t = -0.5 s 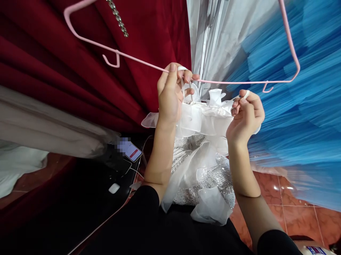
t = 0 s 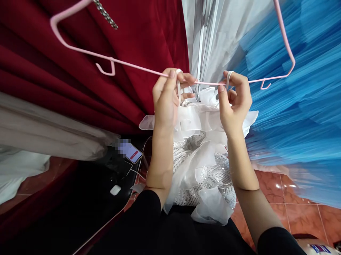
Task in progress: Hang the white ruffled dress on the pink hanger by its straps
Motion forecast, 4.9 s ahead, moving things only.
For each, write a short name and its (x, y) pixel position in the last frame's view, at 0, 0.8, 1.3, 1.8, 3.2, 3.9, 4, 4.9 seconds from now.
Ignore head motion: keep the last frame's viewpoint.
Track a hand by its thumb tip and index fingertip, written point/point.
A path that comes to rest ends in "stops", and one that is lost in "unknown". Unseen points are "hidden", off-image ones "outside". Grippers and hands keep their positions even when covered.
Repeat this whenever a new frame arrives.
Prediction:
white ruffled sequin dress: (201, 150) (191, 154) (196, 152) (200, 151) (199, 150) (199, 151) (200, 152) (195, 152)
left hand: (174, 70)/(182, 78) (121, 73)/(106, 66) (132, 92)/(131, 93) (173, 68)/(181, 76) (169, 66)/(178, 88) (167, 64)/(179, 88) (167, 63)/(179, 87) (136, 91)/(127, 83)
right hand: (218, 86)/(226, 75) (229, 80)/(236, 72) (225, 82)/(232, 77) (225, 86)/(228, 76) (291, 88)/(299, 80) (269, 94)/(289, 90) (285, 94)/(300, 91) (210, 86)/(210, 78)

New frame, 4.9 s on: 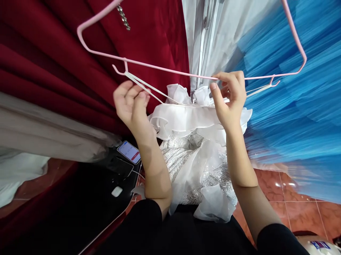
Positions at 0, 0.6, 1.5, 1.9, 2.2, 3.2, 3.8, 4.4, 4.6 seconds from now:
pink plastic hanger: (204, 77) (201, 80) (205, 84) (208, 81) (206, 81) (206, 79) (202, 78) (206, 80) (206, 81)
left hand: (140, 91)/(131, 84) (72, 75)/(113, 69) (189, 74)/(199, 80) (180, 66)/(190, 79) (177, 65)/(187, 78) (178, 62)/(184, 80) (178, 85)/(184, 75) (118, 81)/(120, 80) (122, 80)/(121, 79)
right hand: (212, 86)/(211, 79) (218, 72)/(216, 86) (215, 85)/(211, 82) (248, 90)/(244, 94) (260, 93)/(255, 98) (271, 109)/(273, 108) (222, 79)/(223, 77) (230, 71)/(232, 75) (227, 71)/(228, 79)

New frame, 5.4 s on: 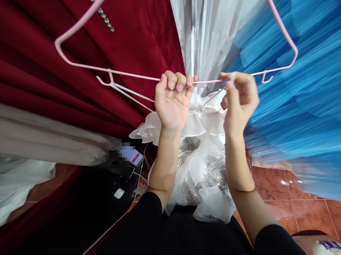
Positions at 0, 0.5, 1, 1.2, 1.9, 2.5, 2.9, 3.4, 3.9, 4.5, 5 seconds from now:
pink plastic hanger: (199, 82) (202, 81) (196, 84) (193, 83) (193, 77) (192, 79) (190, 80) stops
white ruffled sequin dress: (197, 150) (201, 149) (197, 150) (194, 149) (192, 151) (188, 152) (184, 151) (189, 151) (196, 151) stops
left hand: (162, 69)/(172, 90) (157, 65)/(177, 91) (145, 66)/(172, 92) (144, 66)/(171, 92) (134, 83)/(146, 72) (124, 89)/(125, 94) (47, 79)/(55, 80) (131, 89)/(136, 76) (158, 75)/(169, 82) (161, 71)/(168, 77) (160, 70)/(165, 80)
right hand: (231, 82)/(228, 81) (299, 86)/(307, 78) (289, 77)/(302, 66) (262, 84)/(281, 71) (204, 86)/(205, 82) (209, 81)/(209, 83) (205, 82)/(209, 86) (204, 82)/(202, 85) (232, 90)/(237, 77) (267, 85)/(273, 71) (268, 89)/(274, 74)

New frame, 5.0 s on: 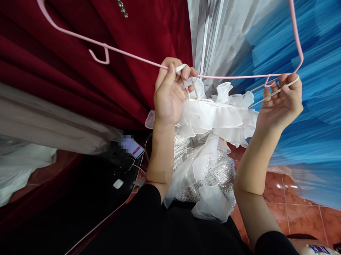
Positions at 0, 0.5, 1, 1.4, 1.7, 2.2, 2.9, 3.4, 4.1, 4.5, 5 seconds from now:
pink plastic hanger: (201, 76) (204, 73) (208, 76) (206, 72) (207, 72) (207, 72) (208, 77) (199, 76) (203, 72) (204, 74) (206, 75)
white ruffled sequin dress: (201, 147) (203, 149) (197, 147) (188, 146) (188, 146) (198, 147) (201, 147) (195, 148) (199, 148) (196, 149) (194, 150)
left hand: (172, 61)/(177, 72) (178, 61)/(185, 72) (177, 86)/(184, 83) (123, 79)/(112, 63) (127, 70)/(114, 56) (154, 75)/(162, 76) (175, 62)/(181, 74) (169, 58)/(175, 72) (140, 77)/(147, 72) (142, 75)/(139, 77) (110, 76)/(126, 90)
right hand: (281, 90)/(290, 74) (259, 99)/(263, 96) (232, 71)/(237, 71) (233, 67)/(244, 66) (234, 66)/(244, 67) (229, 69)/(236, 69) (280, 99)/(292, 88) (279, 91)/(292, 85) (215, 87)/(215, 73) (218, 83)/(214, 70) (221, 79)/(220, 73)

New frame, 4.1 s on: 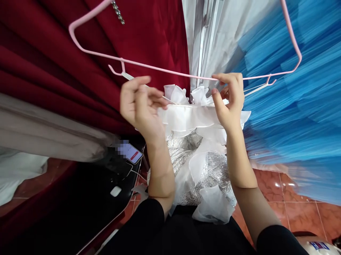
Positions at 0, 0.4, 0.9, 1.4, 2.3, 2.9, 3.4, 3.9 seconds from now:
pink plastic hanger: (201, 77) (203, 79) (204, 80) (207, 79) (202, 79) (195, 82) (199, 82) (198, 83)
left hand: (142, 83)/(149, 78) (143, 81)/(139, 83) (113, 82)/(129, 96) (109, 72)/(116, 75) (169, 69)/(181, 74) (164, 68)/(175, 76) (165, 66)/(175, 75) (165, 70)/(176, 78)
right hand: (213, 91)/(213, 78) (216, 87)/(212, 75) (219, 84)/(217, 78) (219, 83)/(217, 78) (270, 89)/(266, 88) (285, 89)/(279, 80) (287, 95)/(280, 93) (245, 81)/(238, 82)

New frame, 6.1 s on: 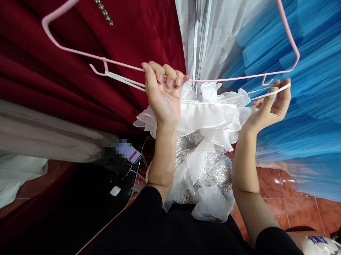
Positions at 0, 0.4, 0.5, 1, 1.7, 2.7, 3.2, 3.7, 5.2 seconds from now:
pink plastic hanger: (194, 80) (189, 83) (190, 82) (196, 77) (194, 71) (191, 71) (195, 75) (188, 79) (186, 67)
white ruffled sequin dress: (197, 149) (194, 151) (195, 151) (194, 151) (187, 149) (194, 149) (199, 151) (197, 149) (192, 150)
left hand: (142, 60)/(160, 81) (137, 57)/(158, 82) (135, 55)/(160, 82) (158, 71)/(173, 76) (131, 87)/(135, 87) (146, 69)/(161, 57) (143, 62)/(165, 76) (139, 59)/(159, 80) (134, 71)/(141, 59)
right hand: (274, 92)/(286, 81) (265, 92)/(280, 79) (276, 93)/(288, 84) (209, 90)/(210, 76) (217, 76)/(212, 73) (216, 69)/(212, 80) (256, 92)/(266, 81) (274, 86)/(282, 71) (240, 72)/(241, 69)

